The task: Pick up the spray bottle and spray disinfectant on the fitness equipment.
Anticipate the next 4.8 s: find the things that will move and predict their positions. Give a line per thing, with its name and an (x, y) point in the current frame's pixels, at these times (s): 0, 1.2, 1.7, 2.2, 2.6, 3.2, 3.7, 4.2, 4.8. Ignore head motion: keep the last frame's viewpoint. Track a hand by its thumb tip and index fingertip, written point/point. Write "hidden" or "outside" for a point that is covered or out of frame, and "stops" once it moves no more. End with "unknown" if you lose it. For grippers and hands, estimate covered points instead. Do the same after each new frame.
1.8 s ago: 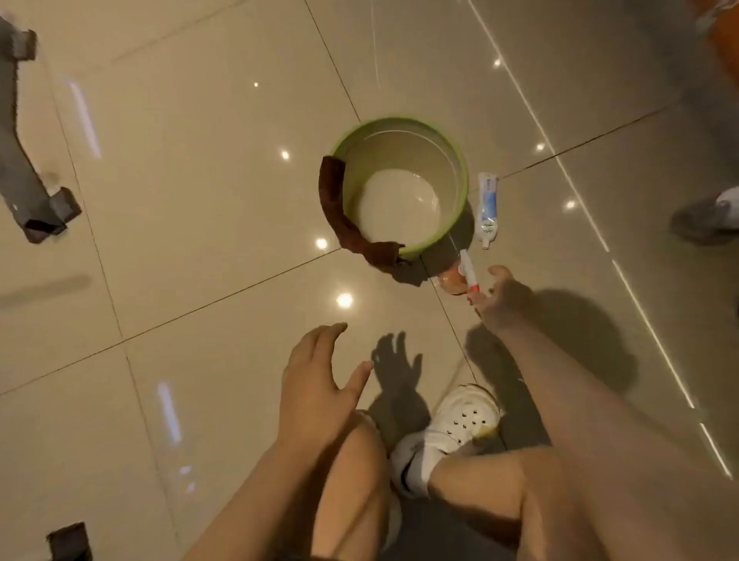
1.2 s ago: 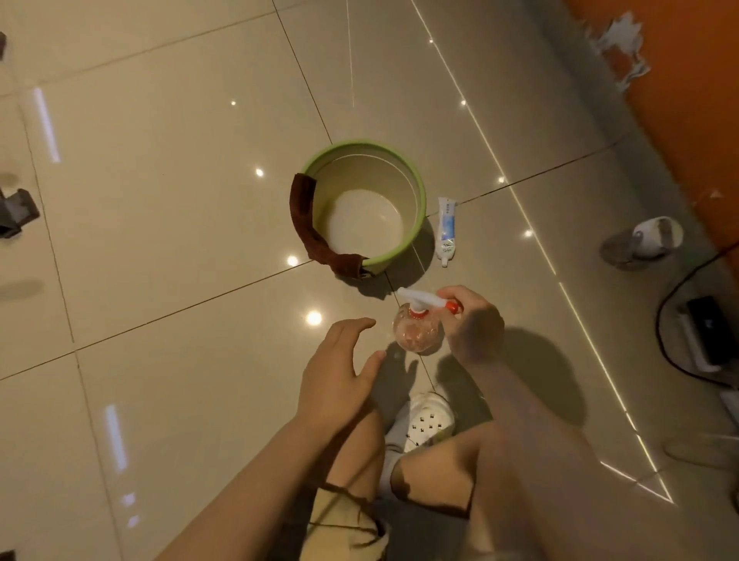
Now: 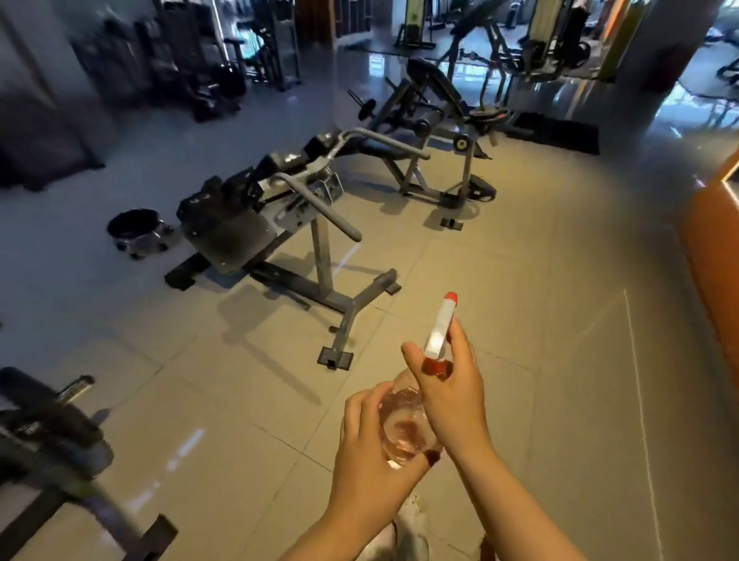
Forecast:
clear pink spray bottle with white and red trigger: (415, 401) (307, 179) (354, 144) (376, 175) (379, 221) (398, 216) (420, 188) (448, 136) (416, 122)
left hand: (449, 455)/(397, 378) (327, 176)/(304, 178) (372, 149)/(346, 137) (393, 174)/(367, 175) (395, 221)/(366, 228) (415, 206)/(391, 222) (439, 188)/(411, 186) (460, 141)/(441, 136) (425, 123)/(409, 123)
right hand: (405, 348)/(433, 305) (291, 162)/(293, 163) (343, 120)/(342, 128) (362, 157)/(362, 161) (366, 203)/(367, 209) (382, 202)/(383, 211) (409, 172)/(405, 176) (444, 117)/(442, 122) (408, 107)/(406, 113)

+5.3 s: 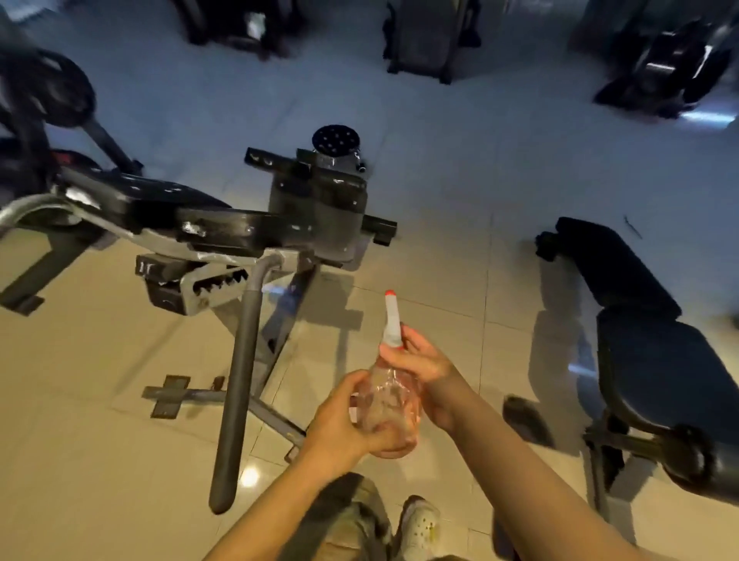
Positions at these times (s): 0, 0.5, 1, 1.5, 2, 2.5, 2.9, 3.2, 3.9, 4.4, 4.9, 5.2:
clear pink spray bottle with white and red trigger: (390, 392) (382, 274) (340, 208) (399, 156) (353, 118) (366, 130) (403, 135) (417, 135) (367, 221) (387, 219) (395, 218) (390, 225)
left hand: (408, 442)/(380, 379) (404, 296)/(371, 266) (370, 207)/(332, 210) (417, 151)/(390, 163) (370, 113)/(341, 130) (386, 109)/(354, 138) (413, 123)/(393, 153) (425, 125)/(410, 150) (378, 211)/(367, 231) (400, 213)/(383, 231) (408, 211)/(391, 230) (399, 216)/(384, 236)
right hand: (374, 352)/(376, 330) (359, 239)/(357, 243) (308, 199)/(303, 203) (374, 155)/(366, 155) (330, 106)/(325, 116) (343, 131)/(334, 139) (380, 133)/(380, 141) (398, 136)/(395, 137) (356, 225)/(351, 227) (373, 222)/(370, 222) (382, 222)/(379, 225) (375, 229)/(376, 228)

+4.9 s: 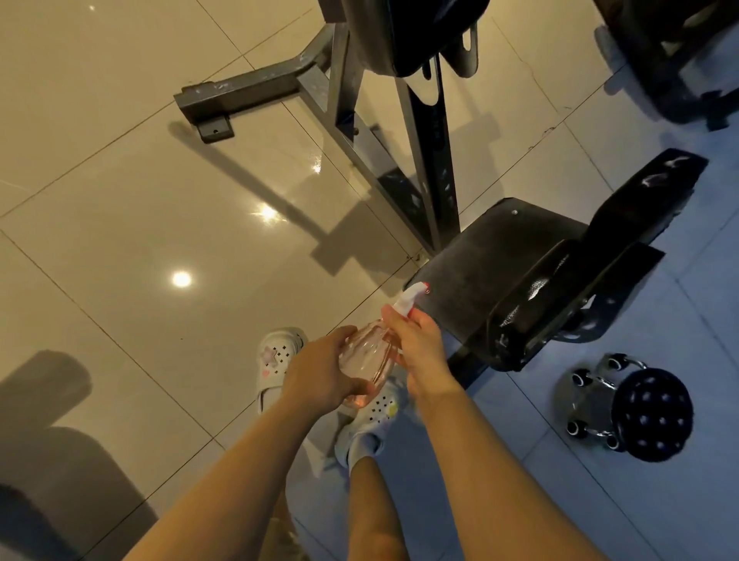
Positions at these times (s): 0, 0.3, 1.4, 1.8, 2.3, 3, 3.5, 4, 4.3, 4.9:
clear pink spray bottle with white and red trigger: (374, 348) (378, 339) (391, 295) (423, 284) (404, 272) (365, 263) (350, 258) (399, 257) (408, 267) (408, 265)
left hand: (370, 385)/(356, 324) (384, 366)/(366, 314) (386, 310)/(393, 283) (421, 301)/(424, 266) (406, 294)/(402, 255) (376, 282)/(355, 256) (359, 271)/(340, 244) (397, 282)/(394, 246) (401, 293)/(403, 258) (399, 298)/(405, 256)
right hand: (380, 310)/(385, 308) (387, 303)/(390, 307) (398, 267)/(422, 266) (433, 257)/(443, 259) (409, 243)/(429, 237) (360, 236)/(369, 225) (342, 228)/(350, 225) (407, 227)/(429, 225) (414, 237)/(442, 239) (411, 236)/(450, 231)

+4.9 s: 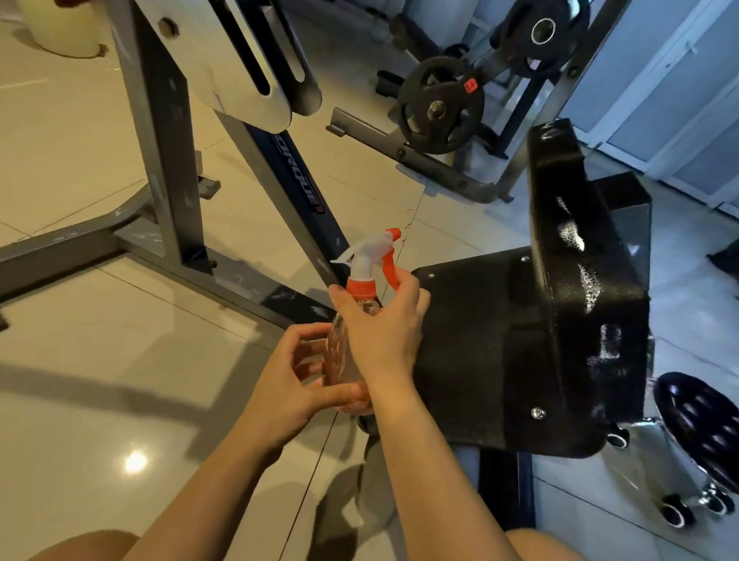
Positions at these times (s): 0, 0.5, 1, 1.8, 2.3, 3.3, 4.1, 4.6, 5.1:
clear pink spray bottle with white and red trigger: (352, 335) (352, 560) hidden hidden hidden outside outside outside outside
left hand: (367, 395)/(339, 325) outside/(329, 474) unknown
right hand: (334, 286)/(387, 262) (276, 487)/(345, 358) unknown

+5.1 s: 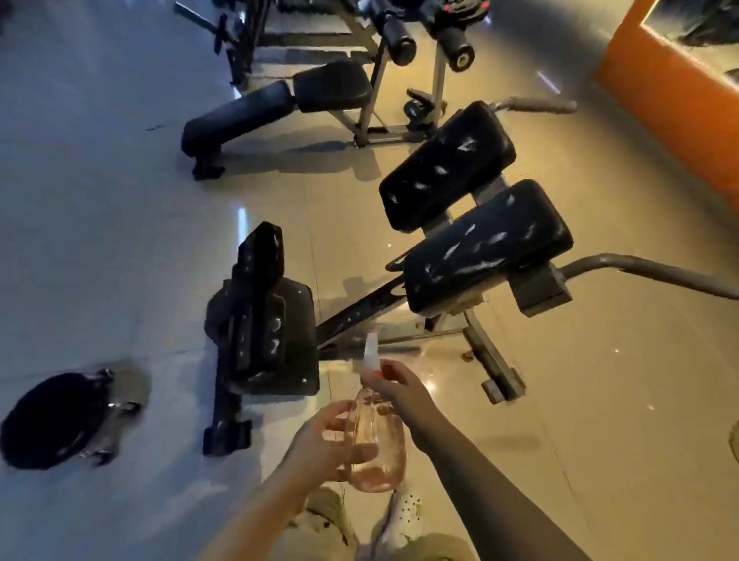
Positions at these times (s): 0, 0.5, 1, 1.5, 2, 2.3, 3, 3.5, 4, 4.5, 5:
clear pink spray bottle with white and red trigger: (374, 428) (340, 445) (329, 400) (358, 420) (332, 409) (323, 405) (354, 395) (382, 357) (431, 353) (461, 363) (460, 374)
left hand: (374, 453)/(359, 404) (355, 464)/(325, 430) (336, 425)/(316, 387) (373, 419)/(346, 413) (346, 417)/(329, 403) (328, 412)/(308, 398) (362, 407)/(349, 386) (386, 372)/(373, 346) (431, 368)/(422, 343) (469, 373)/(452, 355) (465, 380)/(453, 364)
right hand: (355, 373)/(362, 366) (314, 400)/(315, 393) (321, 368)/(324, 356) (340, 409)/(333, 395) (321, 404)/(315, 388) (314, 397)/(310, 380) (346, 380)/(353, 364) (374, 352)/(385, 333) (429, 352)/(439, 332) (458, 352)/(458, 340) (460, 357)/(460, 352)

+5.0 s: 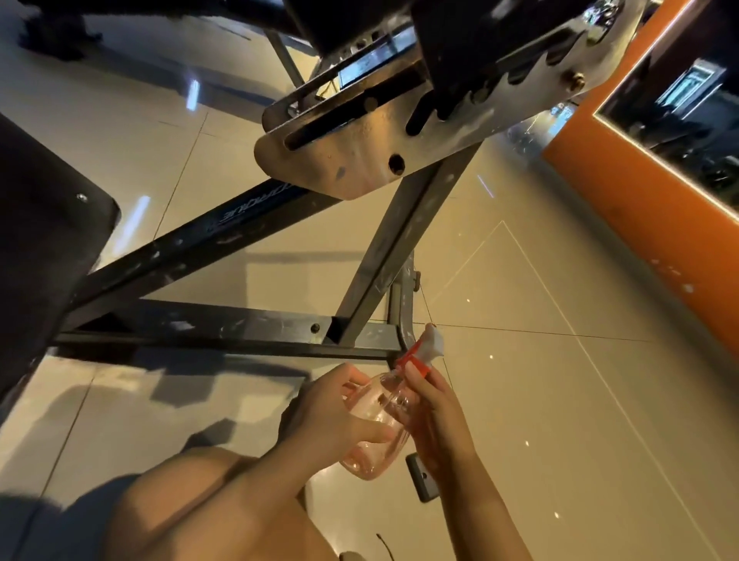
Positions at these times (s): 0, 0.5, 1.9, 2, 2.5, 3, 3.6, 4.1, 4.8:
clear pink spray bottle with white and red trigger: (385, 413) (384, 398) hidden hidden hidden hidden outside outside outside
left hand: (398, 431)/(373, 383) (394, 413)/(373, 368) unknown
right hand: (394, 366)/(393, 363) (397, 354)/(394, 346) unknown

